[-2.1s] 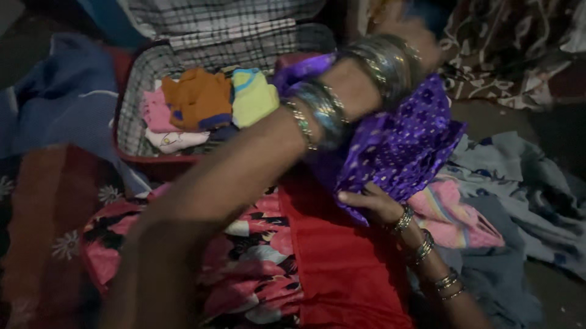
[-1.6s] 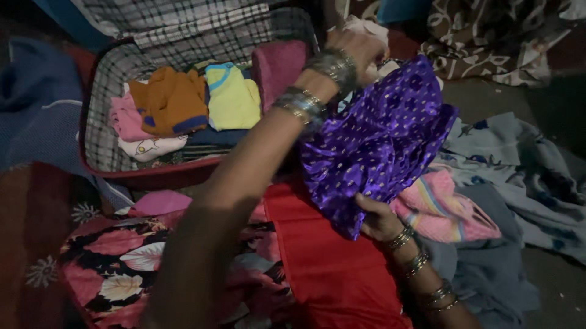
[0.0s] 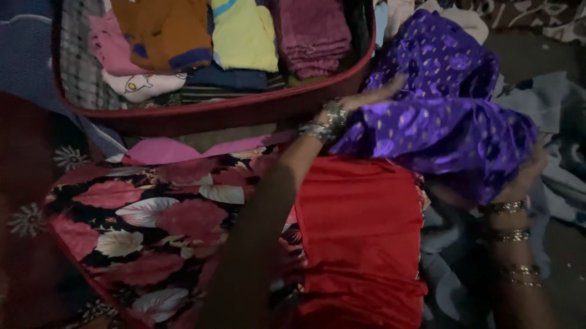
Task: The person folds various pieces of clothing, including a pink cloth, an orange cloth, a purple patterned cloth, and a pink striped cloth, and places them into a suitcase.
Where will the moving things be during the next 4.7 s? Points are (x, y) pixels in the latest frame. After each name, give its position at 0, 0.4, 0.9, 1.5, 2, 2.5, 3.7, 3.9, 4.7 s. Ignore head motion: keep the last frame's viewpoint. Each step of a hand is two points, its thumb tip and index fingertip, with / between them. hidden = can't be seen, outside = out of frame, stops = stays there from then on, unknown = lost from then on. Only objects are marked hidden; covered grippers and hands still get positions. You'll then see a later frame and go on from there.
purple patterned satin garment: (440, 114) (428, 101) (447, 109) (417, 133) (421, 140) (419, 146) (415, 123) (427, 127) (394, 143)
left hand: (384, 99)/(404, 84) (350, 107)/(343, 115) (378, 121)/(374, 107) (333, 159)/(330, 138) (383, 156)/(392, 136) (375, 173)/(396, 138) (445, 217)/(441, 173) (453, 220)/(443, 184) (415, 189)/(394, 166)
right hand: (539, 131)/(509, 116) (536, 126)/(504, 108) (531, 150)/(507, 130) (470, 237)/(462, 210) (468, 205)/(465, 161) (458, 202)/(445, 180) (466, 118)/(493, 86) (505, 117)/(511, 88) (388, 91)/(393, 78)

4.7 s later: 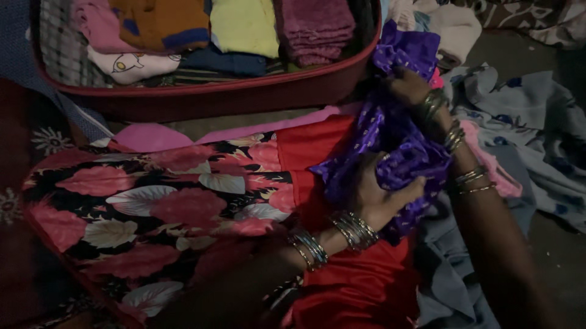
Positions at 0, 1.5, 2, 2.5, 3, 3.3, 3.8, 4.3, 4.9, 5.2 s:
purple patterned satin garment: (394, 137) (390, 141) (393, 130) (391, 139) (418, 157) (409, 134) (405, 123) (405, 116) (407, 125) (403, 156)
left hand: (418, 183)/(396, 160) (354, 203)/(366, 141) (356, 172)/(359, 142) (376, 142)/(369, 135) (403, 108)/(429, 95) (359, 108)/(371, 116) (381, 134)/(376, 131) (396, 114)/(392, 112) (406, 124)/(380, 108) (420, 153)/(405, 143)
right hand: (389, 84)/(393, 71) (394, 64)/(386, 63) (377, 246)/(362, 162) (404, 207)/(397, 164) (462, 199)/(449, 173) (450, 139)/(432, 137) (438, 117)/(425, 121) (384, 185)/(404, 134) (422, 202)/(404, 149) (422, 232)/(394, 178)

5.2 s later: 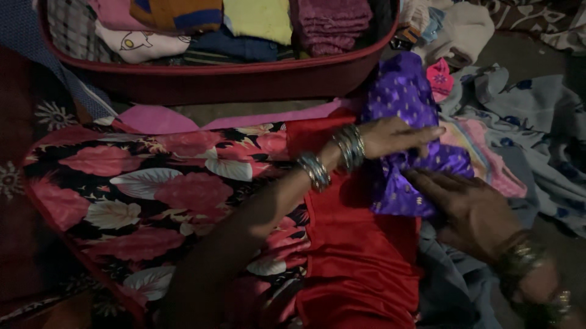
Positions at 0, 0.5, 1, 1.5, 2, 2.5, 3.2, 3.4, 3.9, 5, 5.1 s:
purple patterned satin garment: (412, 146) (412, 119) (409, 117) (404, 118) (461, 128) (563, 251) (502, 204) (509, 172) (510, 94) (515, 253) (496, 279)
pink striped knit hat: (481, 155) (481, 155) (481, 155) (481, 155) (481, 155) (481, 155) (481, 155) (501, 95) (469, 44) (457, 74) (457, 74)
plain gray-blue garment: (462, 274) (462, 274) (462, 274) (462, 274) (462, 274) (462, 274) (462, 274) (529, 216) (516, 139) (490, 153) (490, 153)
left hand: (430, 143)/(414, 135) (354, 109)/(367, 127) (389, 110)/(369, 129) (392, 118)/(353, 102) (451, 134)/(432, 95) (554, 265)/(558, 197) (502, 202)/(500, 152) (504, 168)/(499, 119) (498, 95)/(491, 53) (507, 248)/(498, 198) (493, 279)/(477, 240)
right hand: (430, 223)/(403, 167) (432, 96)/(419, 66) (413, 91)/(445, 53) (413, 101)/(436, 78) (468, 137)/(520, 108) (544, 249)/(538, 241) (510, 204)/(503, 196) (517, 171)/(508, 163) (524, 99)/(518, 94) (540, 241)/(544, 229) (516, 263)/(521, 247)

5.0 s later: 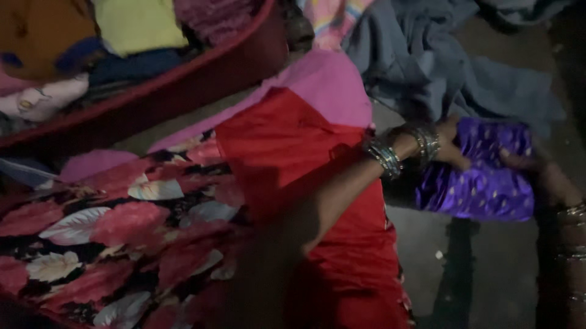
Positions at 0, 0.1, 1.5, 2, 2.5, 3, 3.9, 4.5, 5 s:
purple patterned satin garment: (481, 172) (465, 208) (427, 190) (427, 190) (427, 190) (427, 190) (427, 190) (427, 190) hidden
pink striped knit hat: (334, 18) (334, 18) (334, 18) (334, 18) outside outside outside outside outside
plain gray-blue garment: (435, 69) (435, 69) (440, 53) (440, 25) (445, 24) (415, 44) stops
left hand: (470, 170)/(458, 117) (461, 206)/(447, 166) (401, 69)/(408, 16) (396, 69)/(396, 24) (403, 86)/(402, 65) (373, 30)/(363, 24) outside outside outside
right hand: (500, 154)/(509, 135) (482, 182)/(490, 160) (415, 74)/(442, 24) (438, 64)/(455, 36) (362, 20)/outside outside outside outside outside

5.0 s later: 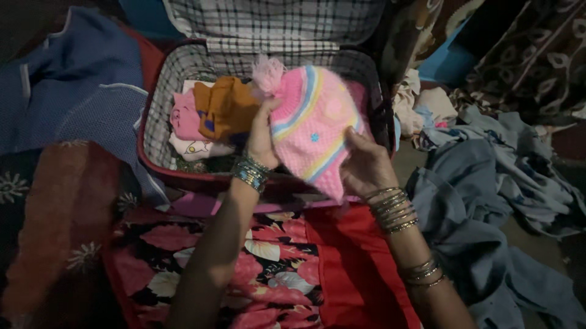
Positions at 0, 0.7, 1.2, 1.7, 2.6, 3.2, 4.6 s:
pink striped knit hat: (313, 126) (301, 125) (309, 135) (335, 137) (307, 122) (320, 130) (315, 122)
left hand: (277, 101)/(296, 93) (285, 111)/(298, 110) (275, 92)/(294, 92) (289, 140)/(284, 112) (308, 139)/(300, 105) (300, 138)/(298, 102) (318, 118)/(303, 90)
right hand: (358, 132)/(350, 128) (354, 131)/(353, 125) (353, 117)/(333, 110) (358, 118)/(354, 84) (325, 143)/(322, 101) (324, 132)/(359, 93) (313, 141)/(320, 99)

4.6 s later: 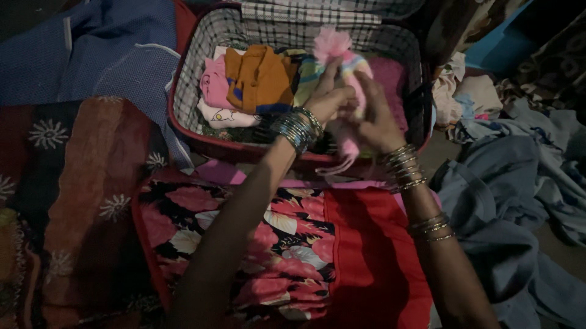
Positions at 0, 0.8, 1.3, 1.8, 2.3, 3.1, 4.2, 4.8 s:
pink striped knit hat: (350, 96) (420, 27) (381, 82) (384, 71) (368, 69) (369, 72) (383, 84) (383, 84)
left hand: (353, 92)/(340, 62) (403, 93)/(381, 78) (374, 120)/(353, 96) (377, 113)/(377, 84) (371, 125)/(368, 111) (372, 122)/(369, 108) (449, 150)/(465, 122) (426, 161)/(420, 144)
right hand: (346, 115)/(358, 71) (438, 42)/(450, 14) (396, 85)/(396, 75) (387, 88)/(410, 68) (373, 93)/(378, 64) (372, 91)/(378, 63) (463, 135)/(470, 117) (453, 131)/(452, 115)

